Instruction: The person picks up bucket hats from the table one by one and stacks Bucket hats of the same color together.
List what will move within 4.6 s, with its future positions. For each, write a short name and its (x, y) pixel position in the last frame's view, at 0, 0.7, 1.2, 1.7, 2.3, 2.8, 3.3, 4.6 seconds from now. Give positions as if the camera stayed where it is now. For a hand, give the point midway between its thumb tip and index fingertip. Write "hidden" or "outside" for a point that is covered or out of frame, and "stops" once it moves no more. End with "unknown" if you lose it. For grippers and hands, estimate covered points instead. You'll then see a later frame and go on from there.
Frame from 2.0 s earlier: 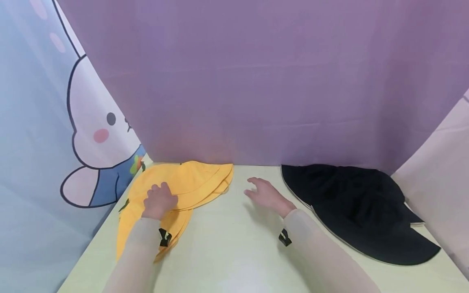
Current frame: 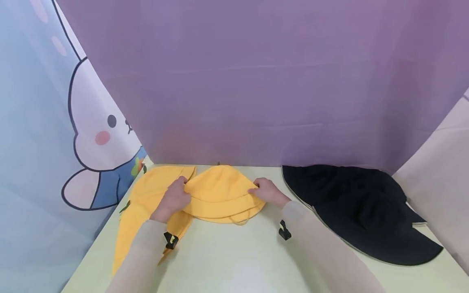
yellow bucket hat: (222, 193) (249, 200) (259, 212) (263, 225) stops
yellow bucket hat: (136, 224) (136, 224) (136, 224) (136, 224) (136, 224) (136, 224) (157, 217) (193, 220)
left hand: (185, 189) (211, 191) (221, 203) (223, 220) (218, 219) (198, 197) (178, 189) (200, 191)
right hand: (249, 190) (278, 197) (291, 210) (299, 225) stops

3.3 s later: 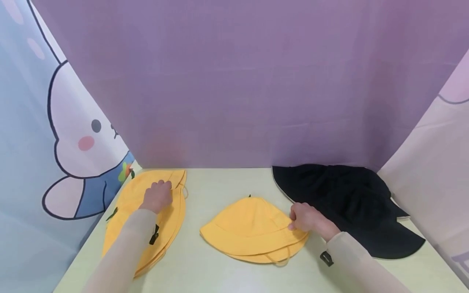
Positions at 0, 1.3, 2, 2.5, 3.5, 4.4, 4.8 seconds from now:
yellow bucket hat: (139, 224) (169, 226) (172, 221) (176, 220) (179, 222) (186, 223) (185, 222)
left hand: (167, 193) (189, 195) (189, 195) (201, 202) (217, 213) (160, 208) (146, 218)
right hand: (290, 225) (290, 225) (290, 224) (290, 225) (279, 219) (226, 226) (223, 224)

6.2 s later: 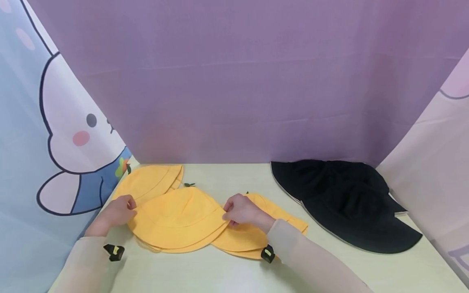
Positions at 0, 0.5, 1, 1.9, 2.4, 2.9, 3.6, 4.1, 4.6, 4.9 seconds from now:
yellow bucket hat: (180, 219) (189, 212) (202, 210) (234, 209) (250, 215) (252, 220) (253, 221) (250, 221) stops
left hand: (133, 211) (140, 205) (152, 204) (185, 203) (199, 209) (203, 219) (205, 222) (205, 220) (192, 202) (181, 189)
right hand: (222, 217) (235, 210) (249, 208) (284, 207) (298, 212) (301, 221) (297, 217) (282, 224) stops

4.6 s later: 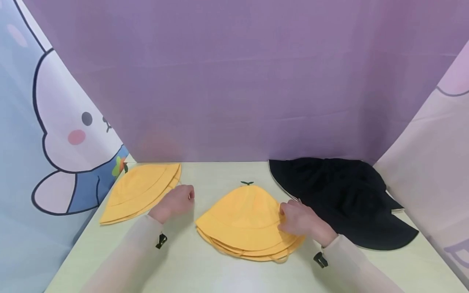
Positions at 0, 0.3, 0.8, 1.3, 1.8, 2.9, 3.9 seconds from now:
yellow bucket hat: (141, 190) (141, 190) (140, 190) (139, 190) (157, 187) (171, 188) (174, 191)
left hand: (190, 201) (179, 188) (172, 186) (174, 185) (187, 193) (178, 199) (134, 201)
right hand: (280, 222) (280, 222) (280, 223) (279, 222) (279, 223) (273, 211) (221, 186)

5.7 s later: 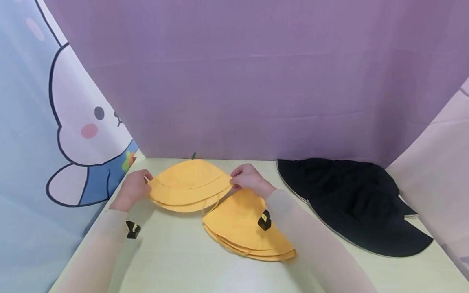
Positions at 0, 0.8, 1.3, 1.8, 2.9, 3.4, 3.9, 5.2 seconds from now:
yellow bucket hat: (247, 223) (247, 223) (247, 223) (247, 223) (247, 223) (247, 223) (247, 223) (256, 251)
yellow bucket hat: (191, 185) (214, 186) (227, 190) (245, 195) (261, 215) (260, 218) (260, 217) (252, 217)
left hand: (147, 185) (170, 181) (182, 183) (198, 188) (215, 210) (216, 215) (222, 211) (253, 224)
right hand: (229, 181) (254, 185) (269, 191) (289, 196) (309, 222) (306, 226) (295, 216) (283, 215)

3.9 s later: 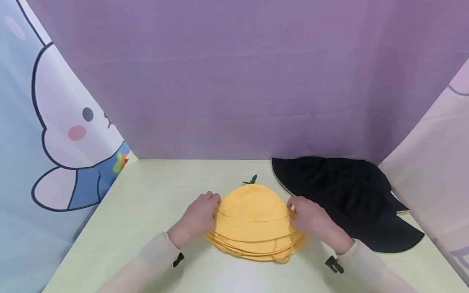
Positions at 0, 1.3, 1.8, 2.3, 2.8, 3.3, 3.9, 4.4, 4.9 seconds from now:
yellow bucket hat: (257, 259) (250, 257) (223, 249) (197, 235) (180, 221) (163, 214) stops
yellow bucket hat: (253, 254) (247, 252) (222, 245) (196, 231) (178, 218) (162, 211) stops
yellow bucket hat: (254, 217) (246, 217) (222, 211) (195, 203) (173, 197) (157, 189) stops
black bucket hat: (361, 213) (361, 213) (361, 213) (361, 213) (361, 213) (363, 210) (357, 208) (330, 215) (325, 217)
left hand: (215, 212) (246, 224) (222, 218) (193, 209) (171, 199) (157, 192) stops
right hand: (289, 215) (277, 215) (294, 206) (306, 199) (307, 199) (308, 200) (310, 195) (282, 209) (272, 219)

